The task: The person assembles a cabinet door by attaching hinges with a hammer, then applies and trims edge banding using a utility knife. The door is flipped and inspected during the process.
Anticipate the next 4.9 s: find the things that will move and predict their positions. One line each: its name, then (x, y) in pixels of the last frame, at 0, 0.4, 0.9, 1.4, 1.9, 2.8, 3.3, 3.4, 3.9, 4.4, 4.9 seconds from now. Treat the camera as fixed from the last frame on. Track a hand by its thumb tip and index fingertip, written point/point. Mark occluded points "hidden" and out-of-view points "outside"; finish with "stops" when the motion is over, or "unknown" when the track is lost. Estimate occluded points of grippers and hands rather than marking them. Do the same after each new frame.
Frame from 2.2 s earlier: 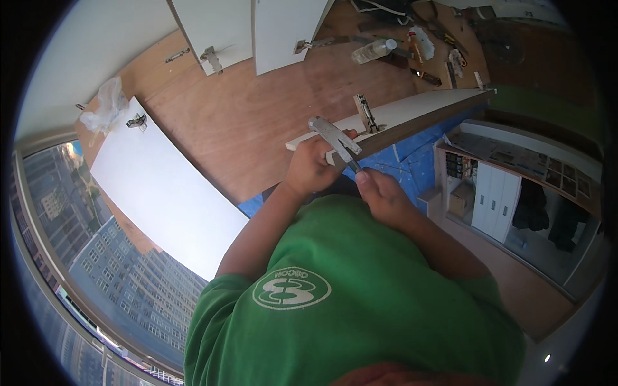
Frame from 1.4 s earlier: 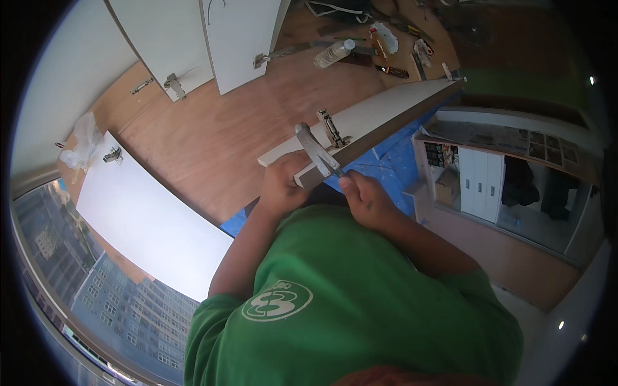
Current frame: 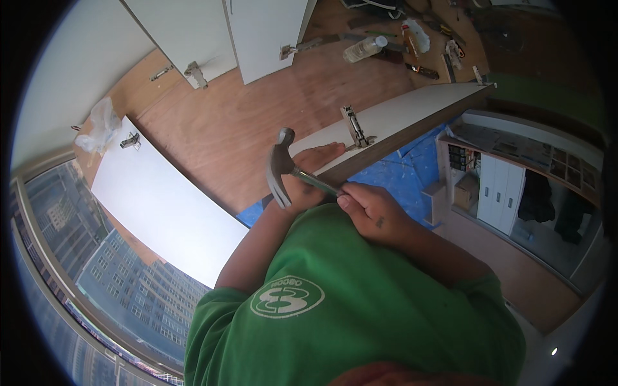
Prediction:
claw hammer: (299, 174) (326, 157) (418, 110) (396, 111) (424, 103) (443, 86) (431, 67) (432, 64) (478, 108) stops
brown wood-grain cabinet door: (396, 124) (404, 123) (399, 123) (406, 123) (407, 121) (374, 114) (366, 112) (371, 109) (381, 95) (385, 109) (354, 104)
left hand: (338, 178)/(339, 146) (336, 176)/(339, 150) (331, 176)/(339, 151) (325, 177)/(335, 152) (323, 173)/(329, 150) (288, 176)/(258, 168) (294, 172)/(251, 172) (295, 163)/(252, 161) (300, 144)/(249, 145) (284, 147)/(249, 153) (323, 126)/(324, 123)
right hand: (341, 198)/(343, 200) (358, 188)/(359, 190) (428, 140)/(422, 151) (423, 141)/(418, 153) (440, 130)/(433, 143) (440, 92)/(440, 95) (423, 70)/(424, 72) (432, 67)/(431, 70) (492, 54)/(488, 42) (448, 86)/(449, 73) (436, 98)/(432, 84)

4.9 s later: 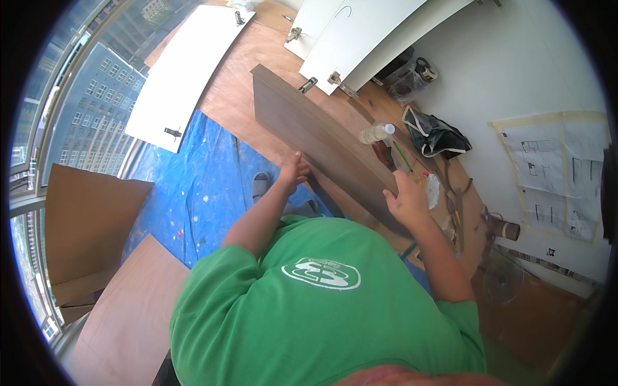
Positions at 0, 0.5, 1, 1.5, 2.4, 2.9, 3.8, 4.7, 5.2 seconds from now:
brown wood-grain cabinet door: (328, 150) (331, 150) (373, 130) (324, 138) (255, 196) (265, 177) (278, 157) (316, 169) (367, 175)
left hand: (297, 151)/(301, 160) (300, 150)/(307, 159) (290, 164)/(288, 140) (186, 338)/(175, 258) (168, 169)/(181, 148) (221, 148)/(223, 136) (251, 111)/(248, 104) (251, 88)/(231, 84) (280, 74)/(273, 41)
right hand: (386, 193)/(394, 176) (396, 199)/(404, 182) (481, 157)/(477, 142) (532, 87)/(508, 60) (299, 161)/(303, 167) (293, 160)/(302, 165) (300, 148)/(307, 150) (424, 190)/(419, 197) (416, 204)/(400, 206)

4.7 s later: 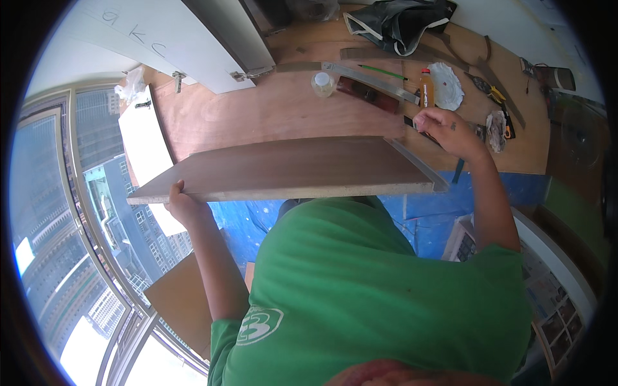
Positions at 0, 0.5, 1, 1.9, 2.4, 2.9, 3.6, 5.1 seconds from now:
brown wood-grain cabinet door: (295, 169) (322, 167) (307, 172) (317, 163) (305, 168) (310, 166) stops
black and orange utility knife: (421, 129) (421, 129) (421, 129) (425, 132) (429, 144) (396, 133) (384, 138) (394, 137)
left hand: (180, 181)/(172, 183) (172, 175)/(137, 180) (310, 196)/(306, 184) (240, 153)/(250, 148) (237, 137)/(229, 146) (246, 134)/(235, 143) (249, 134)/(239, 141) (250, 134)/(240, 140)
right hand: (416, 120)/(418, 127) (423, 131)/(410, 139) (425, 141)/(406, 148) (432, 151)/(438, 137) (436, 160)/(435, 144) (396, 139)/(391, 133) (392, 139)/(385, 135) (399, 138)/(396, 134)

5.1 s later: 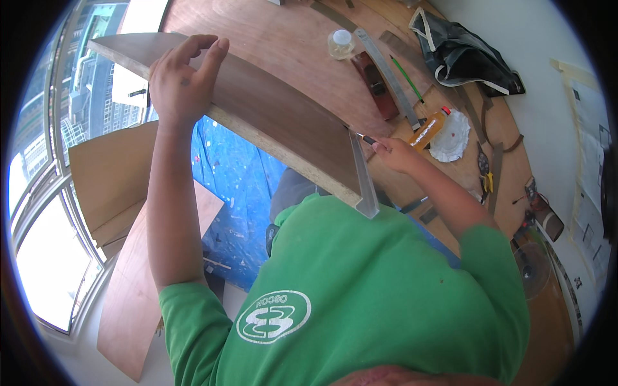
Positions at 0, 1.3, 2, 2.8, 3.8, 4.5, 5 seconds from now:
black and orange utility knife: (370, 141) (375, 139) (324, 111) (357, 134) (337, 109) (274, 80) (307, 97)
right hand: (374, 146)/(374, 140) (378, 145)/(375, 138) (329, 115)/(329, 115) (363, 138)/(365, 140) (341, 113)/(342, 117) (275, 79)/(284, 85) (307, 98)/(317, 103)

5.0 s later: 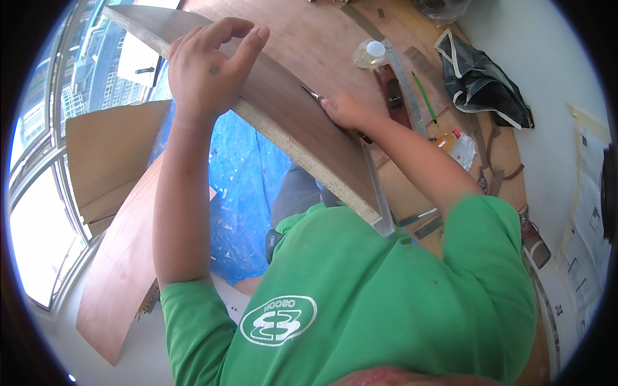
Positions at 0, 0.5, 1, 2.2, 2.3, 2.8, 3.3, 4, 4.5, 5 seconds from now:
black and orange utility knife: (323, 100) (342, 107) (333, 92) (334, 110) (340, 116) (362, 136) (362, 141) (387, 161) stops
right hand: (323, 101)/(331, 107) (339, 108)/(347, 115) (303, 62)/(309, 76) (300, 83)/(310, 90) (307, 90)/(317, 96) (329, 108)/(341, 118) (339, 118)/(351, 129) (365, 142)/(375, 152) (371, 150)/(381, 157) (377, 144)/(381, 153)

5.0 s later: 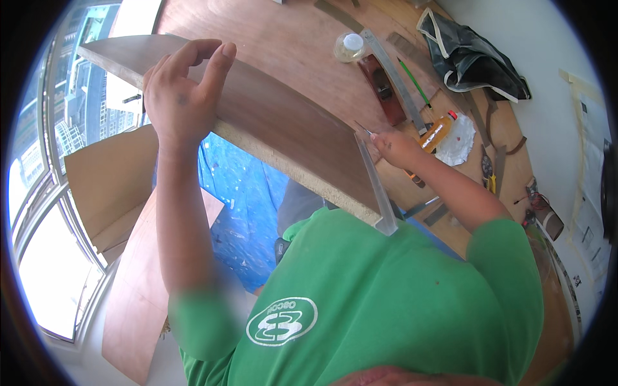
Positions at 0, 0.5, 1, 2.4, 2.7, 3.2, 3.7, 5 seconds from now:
brown wood-grain cabinet door: (270, 124) (259, 121) (227, 108) (170, 75) (171, 74) (165, 69) (163, 69) (152, 63)
black and orange utility knife: (388, 152) (320, 106) (318, 84) (270, 78) (312, 101) (305, 87) (267, 79) (218, 53)
left hand: (231, 46)/(216, 50) (224, 50)/(213, 55) (172, 54)/(171, 46) (134, 25)/(136, 20) (137, 24)/(139, 20) (140, 29)/(140, 24) (138, 30)/(139, 27) (125, 31)/(138, 19)
right hand: (372, 137)/(378, 146) (289, 82)/(297, 88) (309, 83)/(316, 89) (269, 79)/(286, 89) (310, 101)/(324, 112) (298, 87)/(313, 99) (265, 77)/(276, 84) (214, 53)/(230, 60)

